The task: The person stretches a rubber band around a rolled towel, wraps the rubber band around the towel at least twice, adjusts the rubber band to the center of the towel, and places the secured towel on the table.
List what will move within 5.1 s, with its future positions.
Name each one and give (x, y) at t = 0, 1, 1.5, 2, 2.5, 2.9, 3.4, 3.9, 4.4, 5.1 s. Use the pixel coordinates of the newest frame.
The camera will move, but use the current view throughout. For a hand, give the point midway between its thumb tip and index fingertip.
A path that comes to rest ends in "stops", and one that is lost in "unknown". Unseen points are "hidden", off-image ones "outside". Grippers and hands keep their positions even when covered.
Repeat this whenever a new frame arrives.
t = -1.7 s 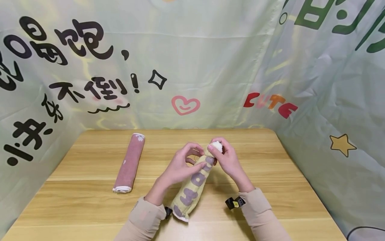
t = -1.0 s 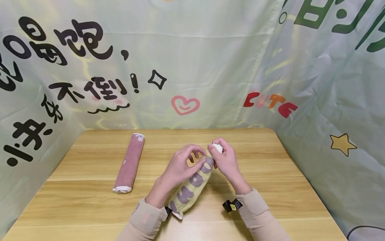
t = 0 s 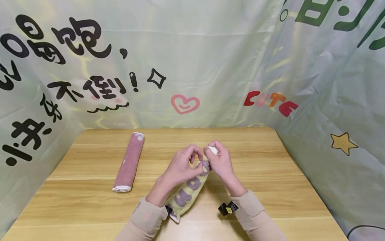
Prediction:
yellow rolled towel with purple letters: (194, 182) (200, 185) (193, 181) (199, 179) (201, 181) (200, 183) (201, 184) (202, 184) (193, 180) (204, 183)
thin brown rubber band: (205, 161) (203, 165) (197, 156) (204, 156) (208, 159) (207, 160) (207, 162) (208, 164) (201, 160) (211, 164)

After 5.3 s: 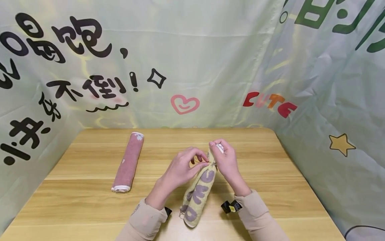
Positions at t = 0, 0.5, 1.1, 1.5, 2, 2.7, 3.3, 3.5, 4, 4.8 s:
thin brown rubber band: (211, 163) (211, 163) (212, 170) (207, 167) (203, 163) (211, 166) (213, 169) (211, 176) (202, 167) (208, 164)
left hand: (210, 163) (211, 162) (212, 172) (206, 168) (202, 162) (210, 165) (211, 174) (217, 178) (204, 168) (206, 163)

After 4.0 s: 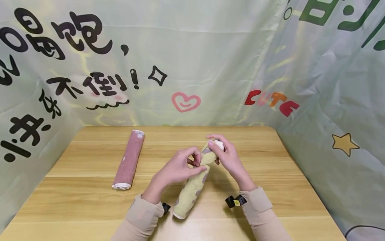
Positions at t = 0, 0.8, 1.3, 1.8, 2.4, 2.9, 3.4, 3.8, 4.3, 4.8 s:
yellow rolled towel with purple letters: (198, 177) (202, 174) (207, 171) (206, 173) (207, 173) (207, 175) (214, 176) (203, 173) (193, 169) (202, 171)
thin brown rubber band: (203, 165) (209, 162) (211, 159) (212, 160) (212, 162) (210, 164) (214, 171) (207, 165) (198, 156) (206, 160)
left hand: (205, 167) (208, 161) (209, 157) (211, 159) (211, 161) (208, 165) (213, 174) (205, 166) (196, 157) (203, 160)
right hand: (212, 140) (218, 141) (220, 140) (219, 140) (219, 141) (216, 142) (224, 140) (220, 138) (214, 146) (215, 145)

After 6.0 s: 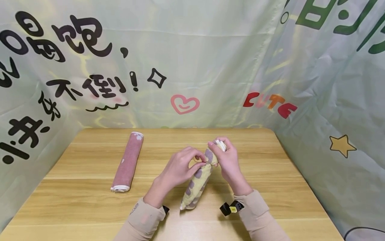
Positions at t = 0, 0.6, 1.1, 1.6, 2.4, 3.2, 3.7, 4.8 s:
yellow rolled towel with purple letters: (203, 174) (207, 177) (210, 177) (203, 172) (197, 160) (204, 167) (211, 174) (218, 177)
thin brown rubber band: (208, 165) (209, 168) (211, 171) (206, 169) (200, 156) (206, 163) (213, 168) (219, 173)
left hand: (208, 164) (207, 168) (212, 177) (208, 171) (200, 155) (206, 157) (212, 165) (217, 177)
right hand: (215, 144) (214, 146) (219, 145) (216, 143) (220, 135) (218, 143) (220, 141) (229, 143)

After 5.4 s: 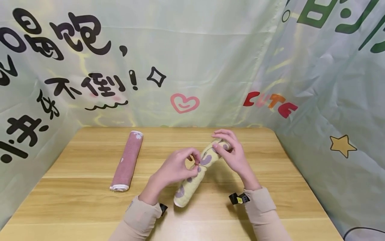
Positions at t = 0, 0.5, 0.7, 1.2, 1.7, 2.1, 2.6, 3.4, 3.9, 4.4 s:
yellow rolled towel with purple letters: (199, 170) (197, 169) (196, 166) (197, 164) (202, 172) (201, 165) (193, 155) (195, 156) (195, 162) (191, 146)
thin brown rubber band: (202, 166) (199, 164) (199, 160) (201, 162) (205, 166) (203, 162) (194, 151) (194, 152) (192, 158) (186, 144)
left hand: (201, 166) (199, 162) (199, 158) (203, 162) (206, 167) (203, 162) (194, 150) (190, 135) (188, 135) (172, 130)
right hand: (216, 141) (213, 154) (215, 152) (215, 153) (213, 151) (217, 136) (206, 142) (198, 159) (201, 161) (219, 148)

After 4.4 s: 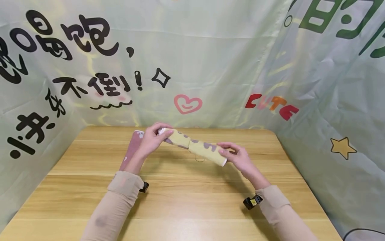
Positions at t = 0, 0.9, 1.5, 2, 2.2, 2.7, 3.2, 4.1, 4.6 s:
yellow rolled towel with purple letters: (194, 146) (192, 133) stops
thin brown rubber band: (189, 144) (189, 133) stops
left hand: (175, 130) (177, 129) (175, 129) (164, 125) (155, 127) (139, 137) (139, 140) (159, 150) (163, 152)
right hand: (221, 148) (215, 131) (216, 132) (217, 137) (214, 142) (204, 152) (204, 155) stops

